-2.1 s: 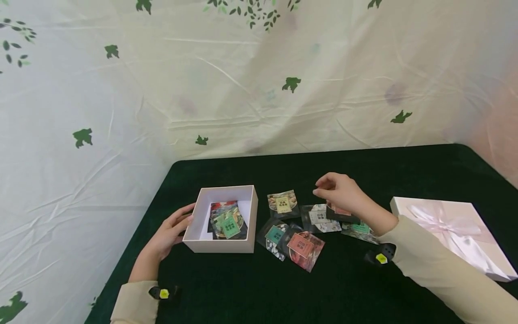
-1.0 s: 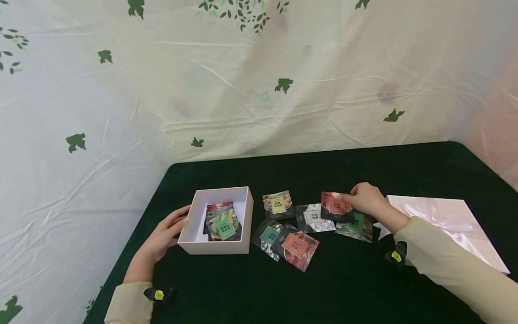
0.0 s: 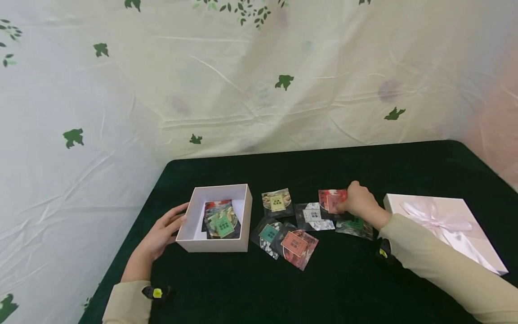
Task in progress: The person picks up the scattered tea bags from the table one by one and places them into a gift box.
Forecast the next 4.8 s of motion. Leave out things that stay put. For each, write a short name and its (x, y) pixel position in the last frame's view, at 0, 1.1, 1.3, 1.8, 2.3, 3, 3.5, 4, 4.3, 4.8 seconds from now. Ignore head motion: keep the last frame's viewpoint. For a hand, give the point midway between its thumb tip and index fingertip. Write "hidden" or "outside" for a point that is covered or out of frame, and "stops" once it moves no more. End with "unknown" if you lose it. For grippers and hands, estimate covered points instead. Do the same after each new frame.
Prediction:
red and black tea bag: (333, 203) (330, 201) (328, 200) (312, 193) (288, 188) (260, 186) (241, 188) (226, 196) (221, 196) (217, 204)
right hand: (342, 201) (342, 195) (340, 192) (322, 183) (299, 178) (272, 178) (252, 181) (236, 188) (230, 189) (222, 196)

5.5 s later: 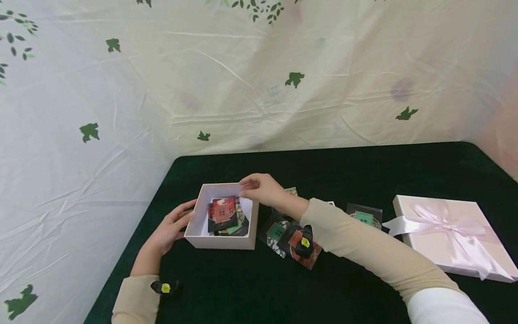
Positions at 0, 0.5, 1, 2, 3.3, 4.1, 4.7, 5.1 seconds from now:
black tea bag with green label: (365, 216) (365, 216) (365, 216) (365, 216) (375, 231) (374, 229) (376, 227) (380, 224)
right hand: (241, 188) (258, 183) (290, 185) (343, 196) (367, 212) (368, 213) (371, 209) (375, 205)

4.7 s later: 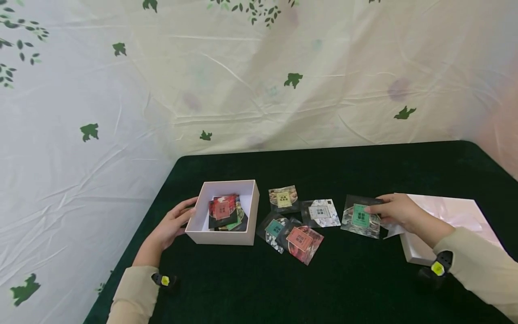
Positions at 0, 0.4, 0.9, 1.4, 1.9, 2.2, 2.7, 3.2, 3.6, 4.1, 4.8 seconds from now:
black tea bag with green label: (362, 216) (366, 213) (365, 206) (357, 199) (341, 193) (331, 189) (312, 187) (292, 188) (273, 187) (251, 186) (236, 193)
right hand: (369, 206) (372, 203) (370, 194) (364, 188) (352, 181) (343, 178) (325, 175) (305, 174) (288, 173) (267, 173) (248, 180)

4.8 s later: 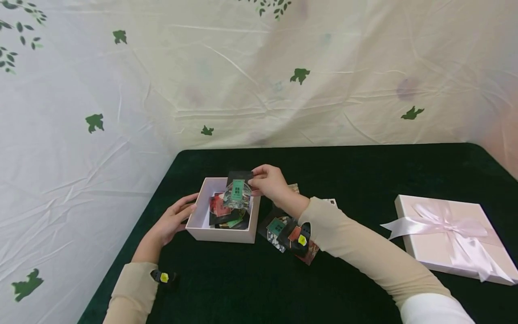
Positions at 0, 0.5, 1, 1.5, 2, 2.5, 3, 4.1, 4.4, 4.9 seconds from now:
black tea bag with green label: (238, 190) (234, 208) stops
right hand: (250, 177) (256, 181) (268, 185) (279, 194) (290, 205) (301, 221) (306, 235) (307, 240) (311, 240) (314, 238)

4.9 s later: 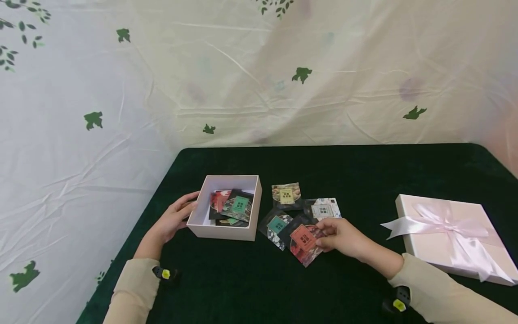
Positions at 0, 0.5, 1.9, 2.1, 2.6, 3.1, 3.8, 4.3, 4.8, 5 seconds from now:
tea bag with coral label: (303, 239) (296, 225) (261, 197) (254, 197) (242, 198) (235, 200) (231, 210) (235, 217) stops
right hand: (314, 236) (310, 222) (272, 190) (265, 188) (252, 190) (246, 193) (237, 200) (239, 201) (250, 201) (256, 198)

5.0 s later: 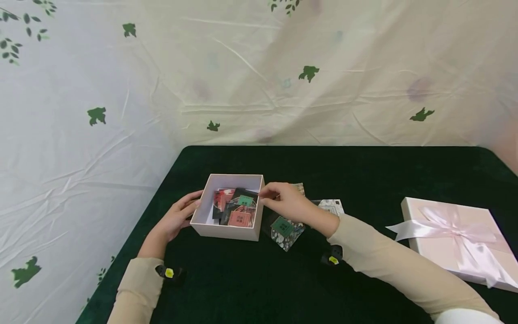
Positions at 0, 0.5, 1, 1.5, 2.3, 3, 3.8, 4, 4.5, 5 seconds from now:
white and black tea bag: (329, 208) (329, 208) (329, 208) (329, 208) (329, 217) (327, 218) (319, 216) (318, 212) (310, 202) (289, 194)
right hand: (261, 199) (290, 191) (313, 194) (324, 204) (331, 206) (334, 210) (325, 208) (324, 205) (314, 195) (296, 184)

